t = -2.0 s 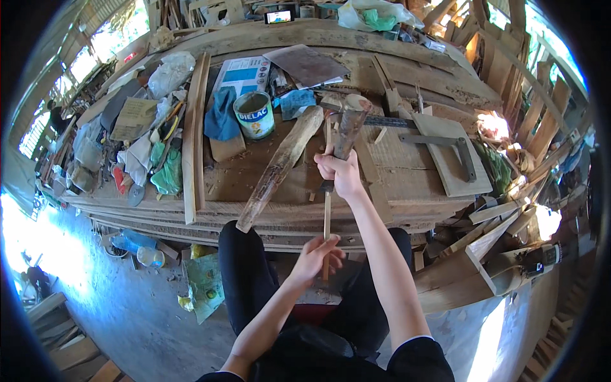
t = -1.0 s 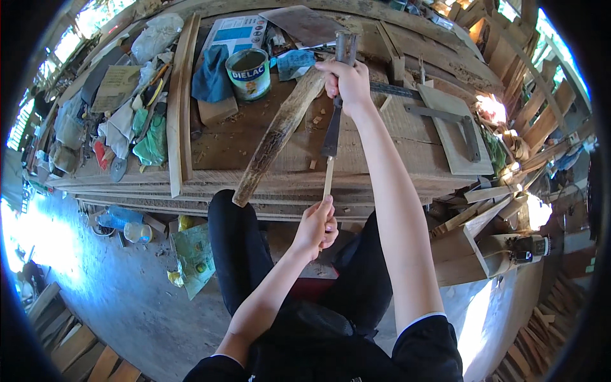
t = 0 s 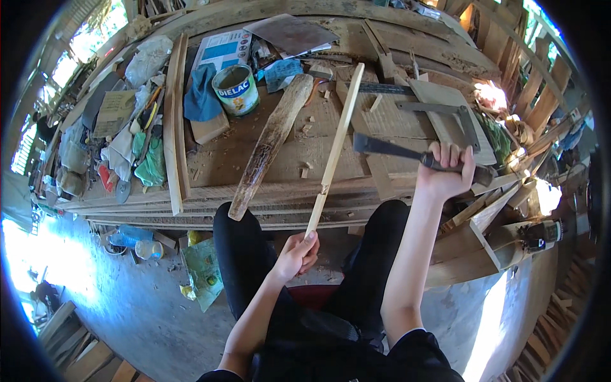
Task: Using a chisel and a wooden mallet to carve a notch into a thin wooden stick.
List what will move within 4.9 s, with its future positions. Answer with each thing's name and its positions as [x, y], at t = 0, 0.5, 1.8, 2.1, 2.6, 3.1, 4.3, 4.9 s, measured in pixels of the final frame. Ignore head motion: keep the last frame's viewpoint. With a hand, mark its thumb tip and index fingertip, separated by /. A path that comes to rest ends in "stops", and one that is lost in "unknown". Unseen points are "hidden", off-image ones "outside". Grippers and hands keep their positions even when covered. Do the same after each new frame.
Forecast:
thin notched wooden stick: [331, 167] [327, 168] [325, 189] [317, 172] [335, 185] [328, 192] [329, 186] [293, 211]
wooden-handled chisel: [420, 158] [373, 159] [342, 123] [368, 117] [412, 195] [407, 201] stops
left hand: [312, 230]/[311, 253] [318, 221]/[318, 240] [324, 222]/[326, 241] [315, 221]/[317, 237] [317, 224]/[334, 235] [323, 225]/[335, 232] [308, 227]/[311, 226] [298, 234]/[294, 238]
right hand: [474, 148]/[462, 166] [354, 153]/[374, 156] [326, 85]/[338, 90] [380, 72]/[392, 88] [460, 188]/[449, 201] [456, 196]/[447, 205] [449, 193]/[440, 202] [448, 190]/[440, 200]

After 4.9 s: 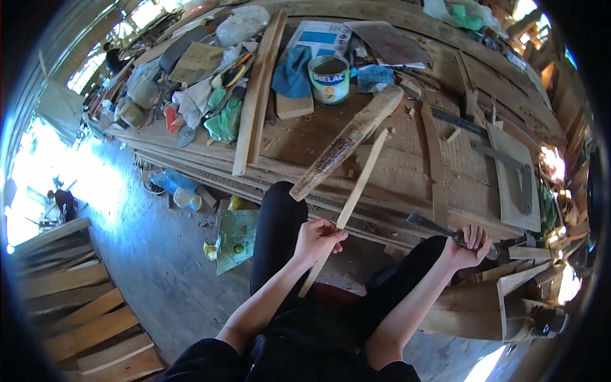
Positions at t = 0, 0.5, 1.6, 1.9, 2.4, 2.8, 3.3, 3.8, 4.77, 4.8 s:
wooden-handled chisel: [452, 235] [447, 231] [450, 231] [454, 234] [455, 233] [470, 221] [484, 163] stops
small short wooden strip: [453, 135] [453, 135] [453, 135] [453, 135] [453, 135] [453, 135] [453, 135] [412, 142] [339, 227] [339, 227]
left hand: [344, 234]/[338, 236] [345, 232]/[345, 233] [329, 224]/[345, 228] [332, 224]/[348, 227] [341, 237]/[346, 244] [340, 243]/[344, 251] [331, 260]/[331, 268] [326, 250]/[330, 266] [327, 244]/[329, 264] unknown
right hand: [491, 239]/[481, 246] [490, 233]/[480, 243] [489, 234]/[479, 243] [492, 239]/[480, 247] [489, 241]/[479, 246] [501, 234]/[489, 236] [462, 142]/[466, 148] [417, 154]/[420, 149] [351, 233]/[351, 227] [351, 233]/[351, 227]

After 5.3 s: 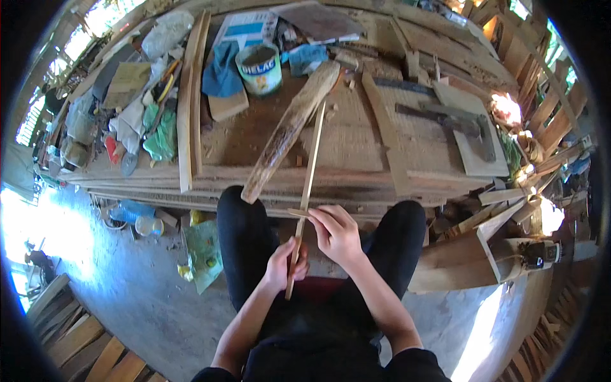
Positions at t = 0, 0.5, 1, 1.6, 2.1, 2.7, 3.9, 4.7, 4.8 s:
thin notched wooden stick: [305, 199] [311, 202] [325, 204] [310, 204] [332, 209] [378, 195] [363, 176] [354, 184] [355, 184]
small short wooden strip: [302, 213] [365, 119] [347, 143] stops
left hand: [290, 239]/[303, 255] [301, 251]/[317, 259] [308, 243]/[317, 249] [306, 232]/[312, 230] [326, 255]/[327, 234] [333, 255]/[326, 255] [181, 92]/[170, 88] [361, 235]/[363, 216] [367, 228]/[367, 204]
right hand: [318, 216]/[317, 210] [370, 129]/[373, 124] [349, 172]/[348, 165] [303, 215]/[313, 202] [327, 215]/[325, 214] [325, 227]/[325, 227] [352, 219]/[349, 205] [351, 241]/[346, 240] [350, 241]/[347, 241]

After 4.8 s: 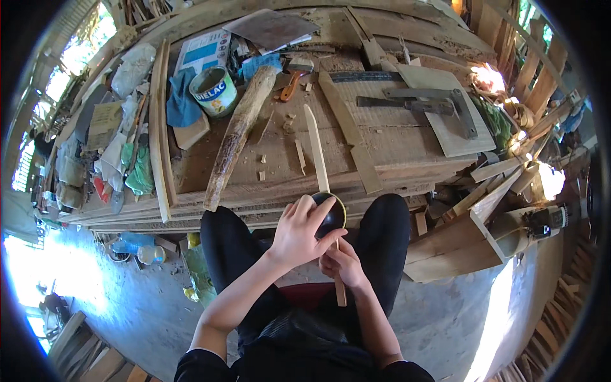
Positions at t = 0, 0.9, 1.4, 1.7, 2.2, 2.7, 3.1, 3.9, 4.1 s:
thin notched wooden stick: [324, 187] [330, 188] [336, 215] [335, 208] [342, 189] [341, 192] [344, 221] [346, 206] [342, 199]
round black sanding pad: [325, 214] [326, 211] [326, 189] [318, 166] [338, 209] [338, 216] [339, 195] [336, 125] [330, 107]
left hand: [339, 232]/[334, 208] [332, 219]/[330, 196] [337, 207]/[336, 185] [329, 185]/[329, 166] [339, 211]/[341, 192] [339, 222]/[347, 205] [347, 200]/[344, 184] [346, 122]/[339, 119] [341, 103]/[332, 102]
right hand: [328, 246]/[325, 247] [357, 229]/[329, 254] [366, 227]/[338, 255] [367, 228]/[340, 258] [369, 228]/[343, 257] [343, 243]/[341, 258] [329, 255]/[341, 259] [336, 252]/[343, 259] [334, 250]/[342, 259]

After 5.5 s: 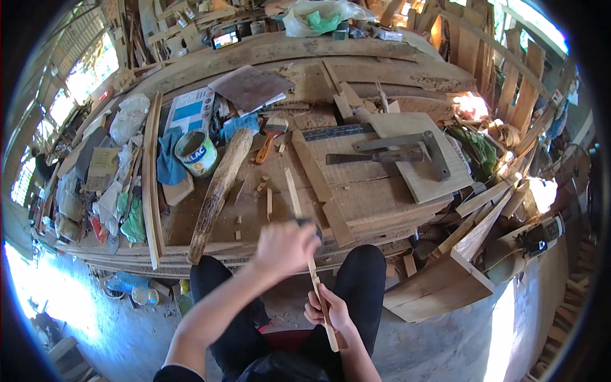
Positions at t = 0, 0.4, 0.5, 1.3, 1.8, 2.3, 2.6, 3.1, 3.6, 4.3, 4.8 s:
thin notched wooden stick: [311, 263] [304, 258] [306, 260] [298, 242] [309, 265] [311, 263] [316, 265] [323, 280] [314, 257] [296, 268] [291, 263]
round black sanding pad: [305, 235] [287, 204] [298, 232] [302, 266] [295, 205] [296, 232] [303, 242] [308, 254] [277, 191] stops
folded piece of sandpaper: [237, 191] [237, 191] [237, 191] [237, 191] [237, 191] [237, 191] [237, 191] [237, 191] [258, 218] [298, 264] [291, 281]
left hand: [316, 244]/[308, 235] [301, 209]/[294, 199] [309, 230]/[301, 221] [312, 260]/[304, 248] [301, 201]/[294, 201] [308, 238]/[305, 233] [309, 249]/[306, 241] [322, 261]/[314, 259] [258, 179]/[247, 162] [292, 283]/[292, 274] [290, 295]/[294, 275]
right hand: [322, 284]/[318, 307] [319, 284]/[316, 309] [321, 283]/[317, 308] [320, 283]/[316, 307] [323, 287]/[319, 311] [326, 282]/[323, 306] [328, 286]/[328, 311] [330, 283]/[326, 308] [331, 282]/[332, 307] [317, 284]/[319, 309] [314, 288]/[313, 311]

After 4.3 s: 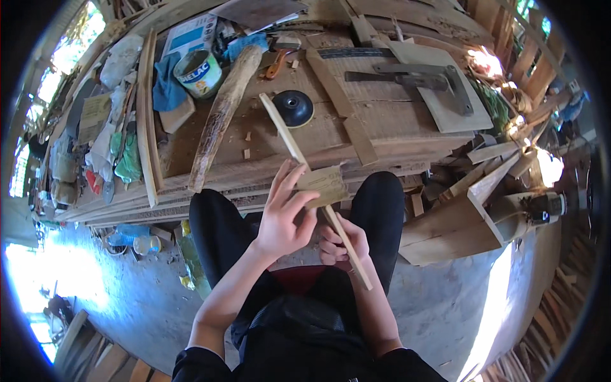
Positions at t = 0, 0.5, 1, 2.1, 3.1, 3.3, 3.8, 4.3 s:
thin notched wooden stick: [315, 193] [310, 188] [298, 191] [334, 204] [328, 184] [327, 189] [325, 177] [319, 178]
folded piece of sandpaper: [322, 186] [314, 206] [310, 208] [359, 213] [354, 187] [351, 198] [349, 186] [342, 193]
left hand: [313, 208]/[315, 197] [311, 223]/[317, 199] [324, 219]/[314, 204] [350, 226]/[349, 212] [349, 196]/[350, 183] [342, 209]/[343, 197] [348, 193]/[349, 184] [341, 205]/[340, 197]
right hand: [338, 212]/[340, 240] [334, 217]/[333, 243] [326, 221]/[316, 240] [356, 243]/[360, 237] [353, 213]/[359, 210] stops

